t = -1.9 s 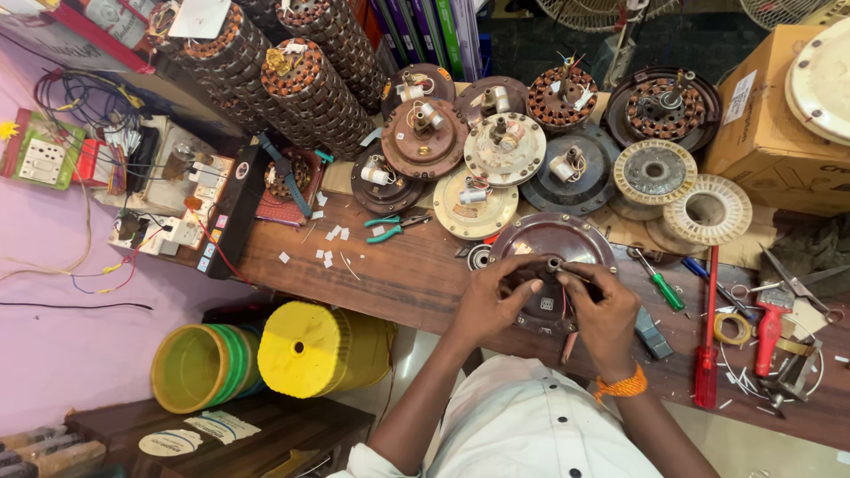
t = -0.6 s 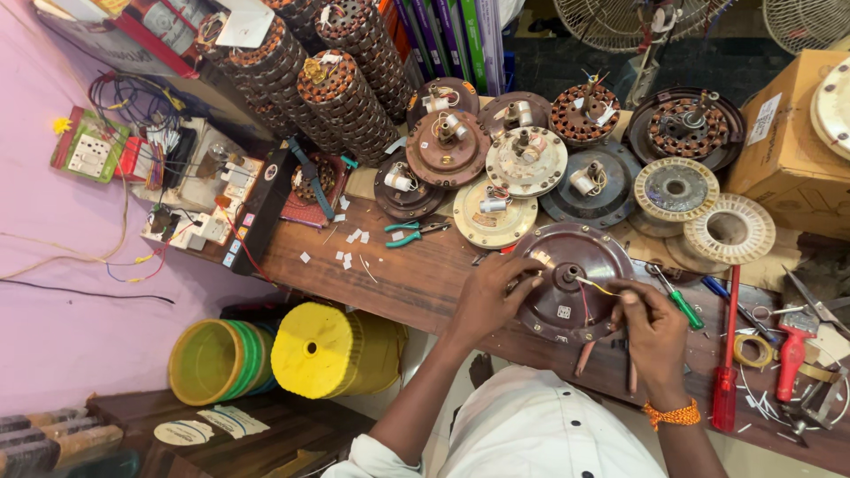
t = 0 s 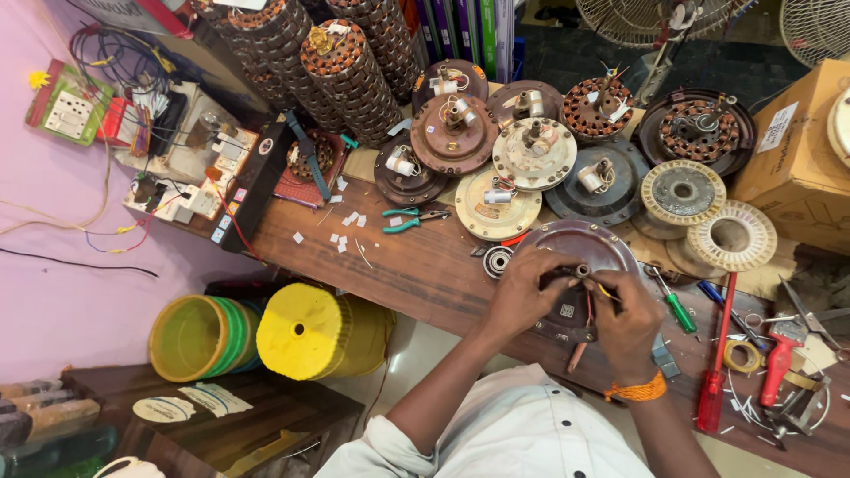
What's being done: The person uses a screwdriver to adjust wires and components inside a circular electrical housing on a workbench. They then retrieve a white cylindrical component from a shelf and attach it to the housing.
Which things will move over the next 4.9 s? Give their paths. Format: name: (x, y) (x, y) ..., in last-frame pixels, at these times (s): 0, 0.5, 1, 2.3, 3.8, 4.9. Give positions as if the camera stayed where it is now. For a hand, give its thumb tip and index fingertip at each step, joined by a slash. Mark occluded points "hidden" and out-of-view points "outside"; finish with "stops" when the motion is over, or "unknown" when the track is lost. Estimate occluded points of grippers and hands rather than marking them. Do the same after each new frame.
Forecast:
small metal ring clamp bracket: hidden hidden hidden hidden (654, 329) (616, 350)
left hand: (573, 282)/(577, 258) (580, 288)/(585, 259) (552, 282)/(554, 259) (483, 295)/(475, 297) (637, 347)/(635, 316) (611, 376)/(614, 307)
right hand: (591, 281)/(600, 277) (697, 303)/(675, 301) (704, 375)/(684, 371) (670, 281)/(685, 280) (717, 373)/(716, 370) (623, 360)/(636, 352)

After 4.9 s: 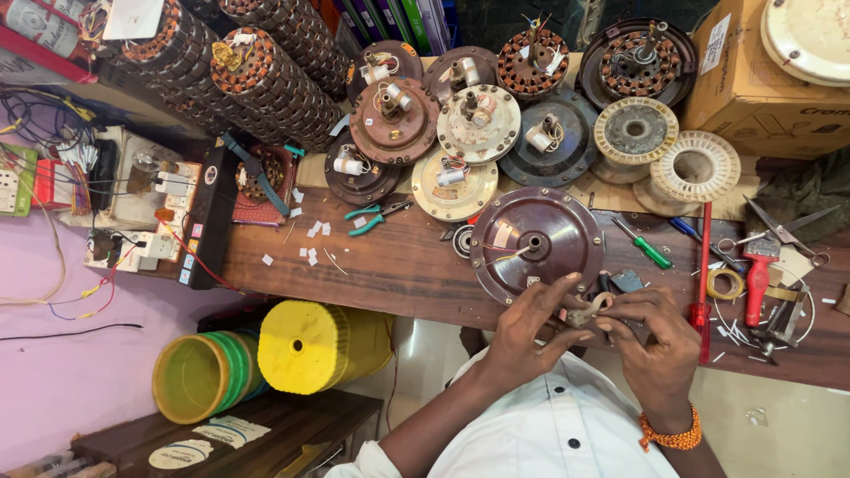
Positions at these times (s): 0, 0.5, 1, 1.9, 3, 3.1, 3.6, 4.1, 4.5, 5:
small metal ring clamp bracket: (588, 311) (581, 312) (597, 324) (606, 303) (542, 243) (542, 243) (539, 243) (540, 241) (543, 242) (549, 236)
left hand: (588, 337)/(576, 271) (577, 334)/(568, 276) (588, 344)/(564, 289) (551, 248)/(540, 230) (544, 266)/(530, 228) (547, 269)/(531, 228) (539, 263)/(528, 227) (549, 265)/(532, 221) (554, 255)/(536, 226) (560, 255)/(535, 227)
right hand: (599, 317)/(610, 308) (591, 319)/(604, 312) (602, 327)/(630, 292) (617, 304)/(623, 292) (556, 251)/(553, 226) (554, 250)/(552, 225) (548, 249)/(544, 221) (555, 244)/(567, 235) (563, 242)/(566, 234) (568, 234)/(567, 226)

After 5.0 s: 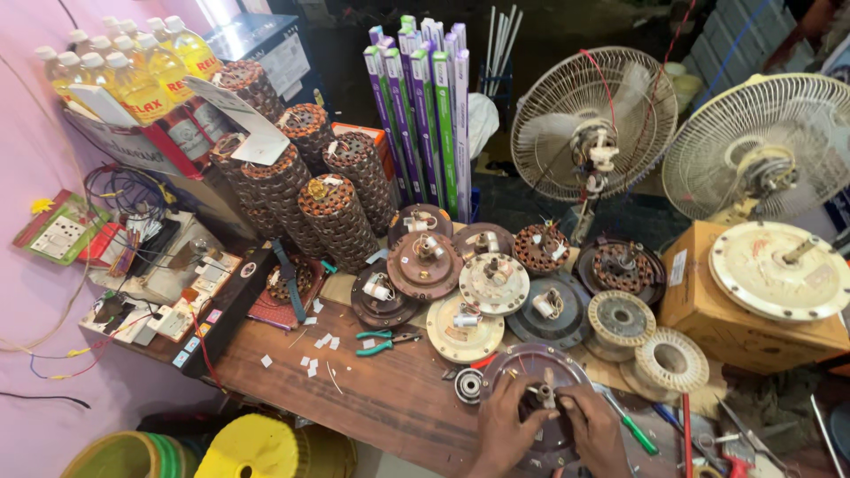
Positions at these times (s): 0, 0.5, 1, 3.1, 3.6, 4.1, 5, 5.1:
maroon ceiling fan motor housing: (538, 398) (535, 386) (533, 376) hidden hidden (521, 344) (527, 398) (526, 399)
small metal ring clamp bracket: (546, 394) (543, 390) hidden hidden hidden hidden (521, 398) (520, 397)
left hand: (556, 414)/(536, 382) (559, 410)/(540, 374) (541, 377)/(543, 360) unknown
right hand: (563, 397)/(562, 389) (551, 374)/(548, 369) (528, 379)/(528, 369) unknown

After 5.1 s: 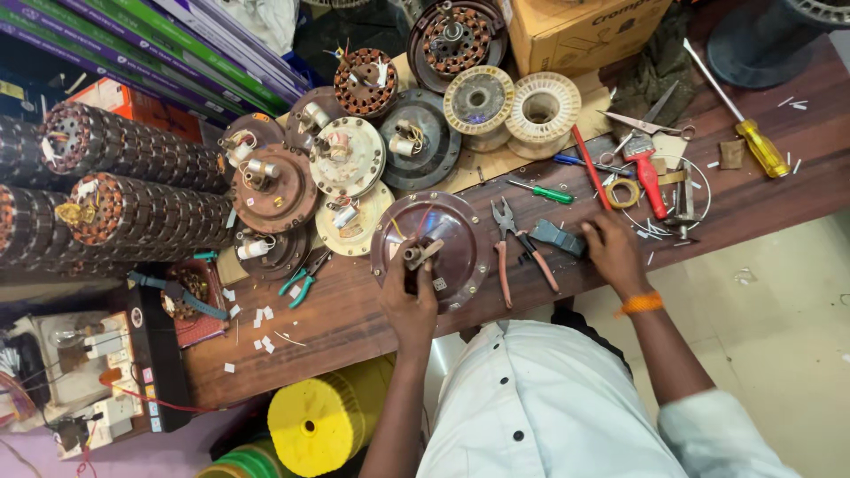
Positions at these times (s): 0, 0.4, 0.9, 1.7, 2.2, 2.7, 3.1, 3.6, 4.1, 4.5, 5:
green-handled screwdriver: (545, 193) (543, 180) (548, 235) (493, 261) (493, 256) (493, 244) stops
small metal ring clamp bracket: (424, 254) (425, 247) (429, 244) stops
left hand: (425, 260)/(409, 237) (430, 261)/(408, 238) (438, 257)/(411, 239) (441, 255)/(415, 238) stops
right hand: (577, 217)/(581, 212) (543, 174)/(544, 155) (547, 245)/(544, 220) (486, 267)/(486, 249) (487, 264)/(485, 243) (497, 248)/(500, 235) (501, 249)/(505, 235) (504, 254)/(509, 241) (505, 255)/(511, 243) (502, 254)/(508, 241) (502, 249)/(510, 213)

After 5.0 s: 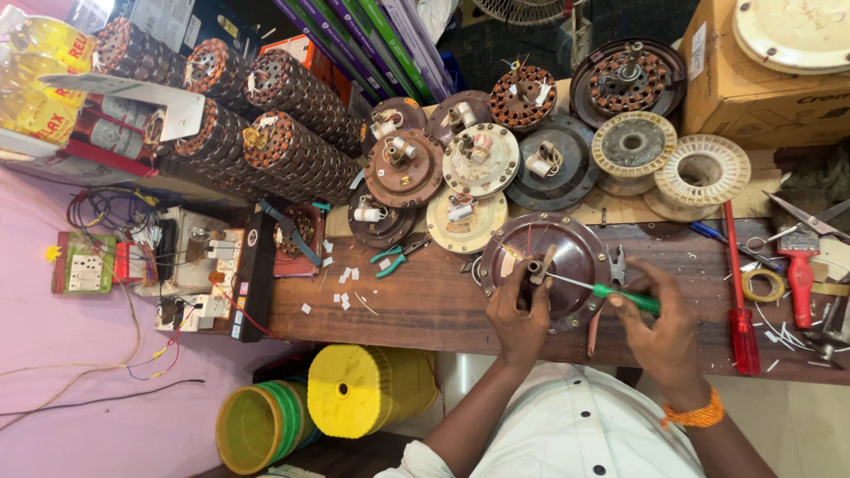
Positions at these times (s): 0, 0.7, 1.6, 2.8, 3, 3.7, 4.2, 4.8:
green-handled screwdriver: (603, 291) (605, 292) (610, 296) (597, 297) (594, 295) (614, 295) (644, 312) (696, 302)
small metal ring clamp bracket: (542, 267) (545, 266) (548, 267) (552, 267) (553, 267) (550, 265) (542, 270) (516, 272)
left hand: (548, 281)/(529, 258) (550, 280)/(532, 258) (551, 279)/(536, 259) (555, 279)/(539, 254) (557, 280)/(540, 254) (554, 282)/(532, 257) (540, 273)/(543, 251) (509, 266)/(496, 254)
right hand: (612, 296)/(633, 263) (616, 286)/(632, 253) (619, 291)/(631, 261) (608, 308)/(598, 283) (606, 309)/(597, 284) (624, 288)/(611, 305) (657, 304)/(630, 306) (673, 282)/(689, 292)

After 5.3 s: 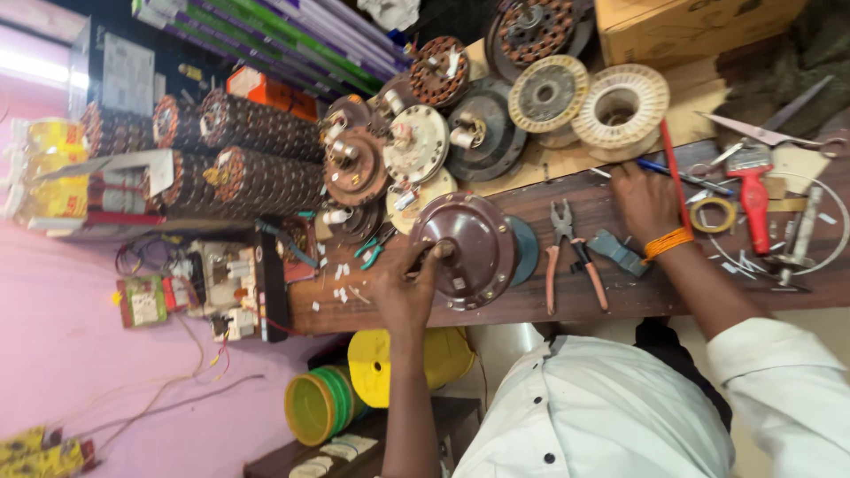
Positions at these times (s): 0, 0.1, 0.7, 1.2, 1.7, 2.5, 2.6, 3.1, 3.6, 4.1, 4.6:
green-handled screwdriver: (614, 178) (608, 174) (687, 207) (683, 216) (678, 227) (493, 246) (492, 243) (496, 236) (497, 235) (499, 245) (515, 245)
left hand: (437, 250)/(426, 240) (439, 250)/(427, 240) (436, 252)/(425, 241) (439, 254)/(427, 242) (443, 257)/(432, 241) (440, 257)/(432, 241) (441, 256)/(432, 241) (445, 258)/(436, 238) (446, 256)/(439, 235) (453, 252)/(444, 234) (459, 254)/(446, 233)
right hand: (618, 180)/(617, 172) (619, 179)/(615, 167) (647, 195)/(647, 191) (604, 213)/(592, 184) (638, 213)/(643, 207) (468, 255)/(462, 242) (466, 252)/(463, 234) (469, 250)/(464, 218) (471, 251)/(471, 235) (477, 246)/(476, 232) (490, 251)/(491, 241)

